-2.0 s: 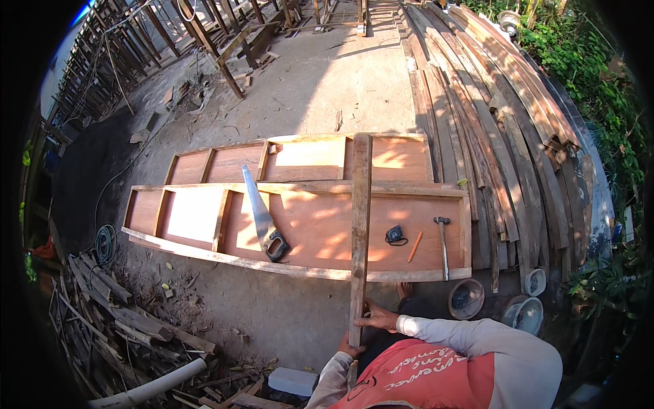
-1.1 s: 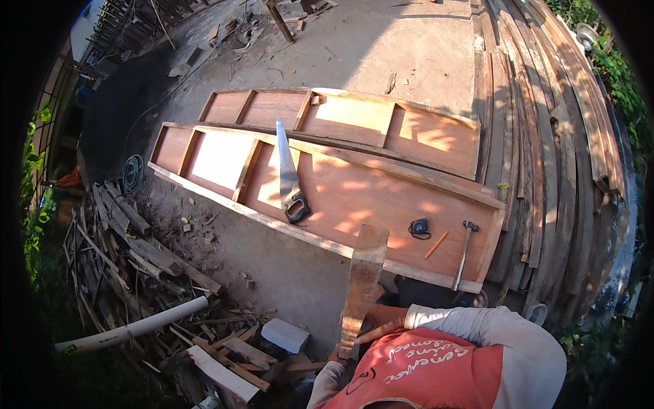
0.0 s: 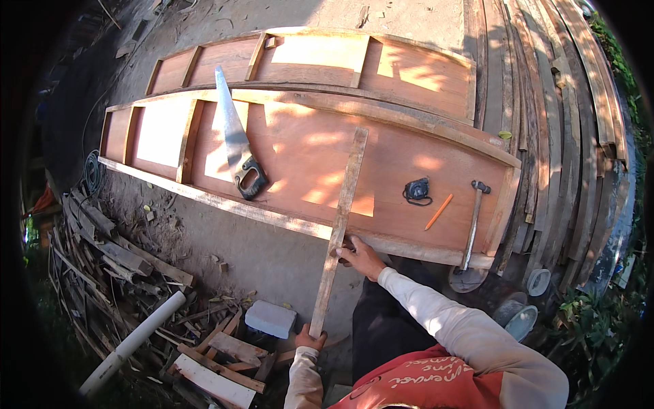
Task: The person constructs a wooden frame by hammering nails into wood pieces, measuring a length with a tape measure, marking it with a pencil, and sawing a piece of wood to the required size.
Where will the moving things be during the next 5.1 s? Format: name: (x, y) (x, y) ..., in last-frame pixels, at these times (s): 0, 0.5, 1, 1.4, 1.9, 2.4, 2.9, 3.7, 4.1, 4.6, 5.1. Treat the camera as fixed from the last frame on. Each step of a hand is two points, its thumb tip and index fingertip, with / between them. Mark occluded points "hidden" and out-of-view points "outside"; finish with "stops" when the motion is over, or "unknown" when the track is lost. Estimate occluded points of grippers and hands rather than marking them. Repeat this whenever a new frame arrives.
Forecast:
long wooden batten: (338, 230) (321, 211) (319, 199) (319, 199) (319, 197) (320, 201) stops
orange pencil: (438, 212) (438, 212) (438, 212) (438, 212) (442, 207) (373, 221) (346, 205) (347, 203) (344, 205) (339, 200) (351, 208)
left hand: (325, 332)/(313, 328) (313, 316)/(302, 310) (306, 309)/(297, 304) (306, 306)/(297, 299) (306, 303)/(297, 297) (312, 303)/(303, 297) stops
right hand: (337, 248)/(342, 237) (322, 228)/(327, 221) (318, 220)/(324, 213) (334, 218)/(338, 209) (435, 207)/(445, 206) (383, 223)/(381, 214) (353, 208)/(354, 205) (352, 196)/(363, 189) (347, 195)/(356, 184) (344, 196)/(348, 187) (354, 196)/(360, 184)

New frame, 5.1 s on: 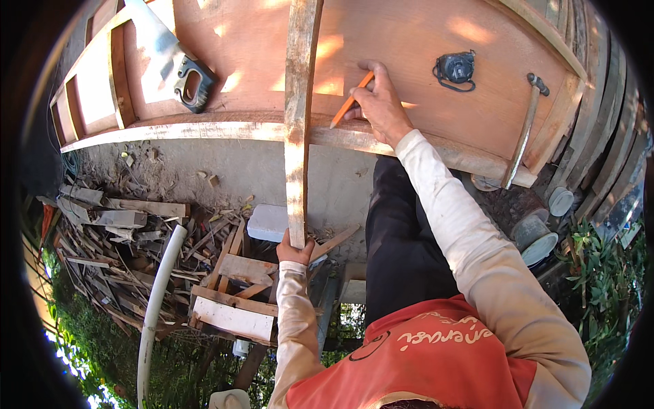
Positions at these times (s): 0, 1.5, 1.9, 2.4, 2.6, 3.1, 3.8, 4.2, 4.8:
long wooden batten: (297, 107) (404, 1) outside outside outside outside outside outside (400, 18)
orange pencil: (350, 100) (417, 99) stops
hand saw with black handle: (169, 53) (169, 53) (169, 53) (149, 43) (153, 36) (157, 48) (543, 85) (536, 84) (521, 91)
left hand: (311, 237)/(299, 229) (347, 132)/(311, 61) (327, 67)/(322, 20) (201, 37)/(155, 42) (196, 40)/(159, 45) (171, 43)/(168, 4) outside (505, 1)/outside outside
right hand: (352, 89)/(360, 67) outside (491, 104)/(486, 105) (476, 139)/(472, 134) (467, 141)/(465, 138) (300, 116)/(283, 26) (610, 223)/(610, 206) (609, 222)/(619, 189) (583, 224)/(597, 194)

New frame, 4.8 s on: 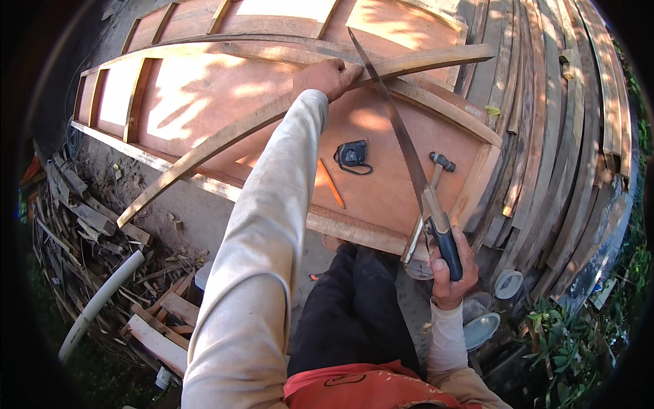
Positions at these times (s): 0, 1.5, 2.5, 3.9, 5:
long wooden batten: (278, 107) (276, 102) (266, 102) (259, 98) (266, 97)
hand saw with black handle: (412, 164) (391, 110) (370, 79) (398, 126) (367, 51)
left hand: (360, 69)/(340, 73) (361, 69)/(342, 76) (347, 83)/(334, 69) (350, 80)/(336, 67) (355, 81)/(341, 65)
right hand: (440, 260)/(457, 228) (427, 203)/(444, 171) (418, 178)/(432, 141) (442, 257)/(462, 215) (414, 159)/(429, 125)

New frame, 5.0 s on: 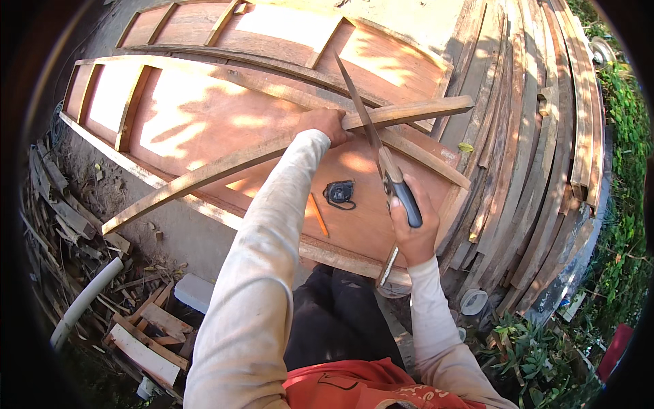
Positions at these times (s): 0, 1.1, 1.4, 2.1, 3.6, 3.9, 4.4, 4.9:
hand saw with black handle: (377, 143) (407, 238) (372, 150) (385, 182) (393, 224) (368, 140) (370, 136) (375, 125)
left hand: (350, 138)/(337, 118) (349, 143)/(335, 125) (347, 140)/(333, 124) (349, 138)/(335, 116) (340, 137)/(327, 117) (352, 146)/(338, 130) (351, 141)/(337, 122) (355, 119)/(344, 103)
right hand: (400, 222)/(414, 197) (423, 312)/(439, 285) (392, 226)/(406, 197) (402, 249)/(416, 221) (414, 307)/(426, 279) (380, 185)/(390, 161) (383, 187)/(396, 161) (402, 185)/(412, 159)

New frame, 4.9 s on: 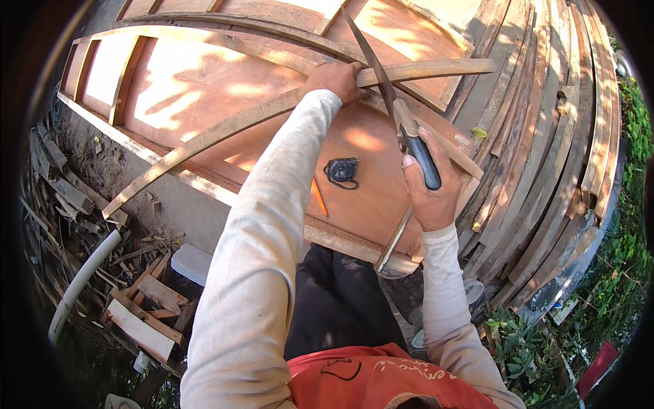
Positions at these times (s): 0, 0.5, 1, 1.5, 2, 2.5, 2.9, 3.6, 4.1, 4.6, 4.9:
long wooden batten: (278, 105) (287, 95) (282, 100) (285, 92) (289, 94) (289, 84) (284, 97) (362, 60) (434, 47) (440, 48) (417, 47)
hand saw with black handle: (391, 100) (403, 106) (415, 169) (427, 199) (420, 179) (408, 128) (395, 81) (438, 57) (470, 53) (477, 55) (497, 155)
left hand: (367, 90)/(356, 71) (369, 90)/(354, 71) (363, 87)/(349, 69) (365, 84)/(353, 68) (366, 82)/(357, 64) (368, 77)/(356, 59) (366, 84)/(353, 65) (373, 42)/(357, 14) (457, 56)/(454, 37) (462, 55)/(461, 36) (451, 53)/(448, 34)
right hand: (417, 174)/(432, 145) (425, 180)/(440, 150) (433, 235)/(447, 206) (439, 281)/(454, 254) (430, 244)/(446, 217) (430, 204)/(446, 176) (406, 141)/(423, 111) (440, 119)/(456, 92) (468, 119)/(481, 92) (473, 114)/(486, 89) (503, 239)/(525, 194)

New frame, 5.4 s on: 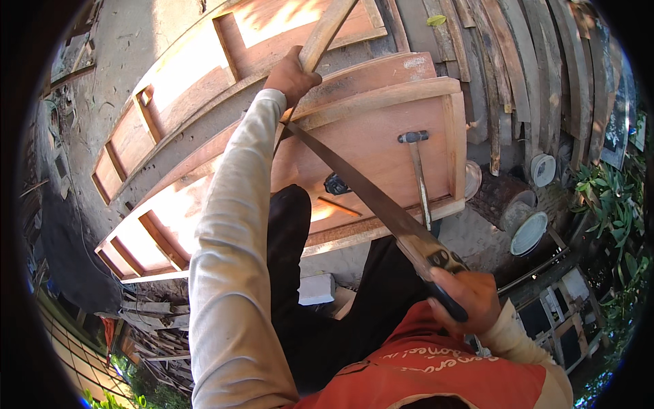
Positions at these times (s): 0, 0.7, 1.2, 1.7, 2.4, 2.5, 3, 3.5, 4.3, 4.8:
long wooden batten: (282, 125) (290, 108) (286, 115) (286, 117) (284, 129) (286, 129) (281, 131) (241, 287) (241, 287) (257, 295)
short wooden piece: hidden hidden hidden hidden hidden hidden hidden (250, 78) (292, 206) (307, 216)
hand saw with black handle: (383, 210) (287, 126) (287, 132) (292, 132) (388, 203) (343, 165) (331, 159) (421, 164) (422, 174) (422, 174)
left hand: (319, 79)/(303, 53) (318, 82)/(304, 59) (321, 89)/(306, 64) (326, 82)/(311, 61) (331, 81)/(315, 59) (334, 83)/(319, 61) (328, 76)/(310, 49) (282, 94)/(285, 79) (254, 261)/(248, 251) (270, 309)/(248, 307)
right hand: (418, 280)/(415, 247) (306, 182)/(300, 150) (322, 196)/(317, 161) (324, 190)/(318, 159) (422, 267)/(420, 237) (384, 224)/(380, 192) (379, 218)/(374, 184) (437, 248)/(428, 230) (343, 246)/(340, 207) (348, 252)/(352, 223)

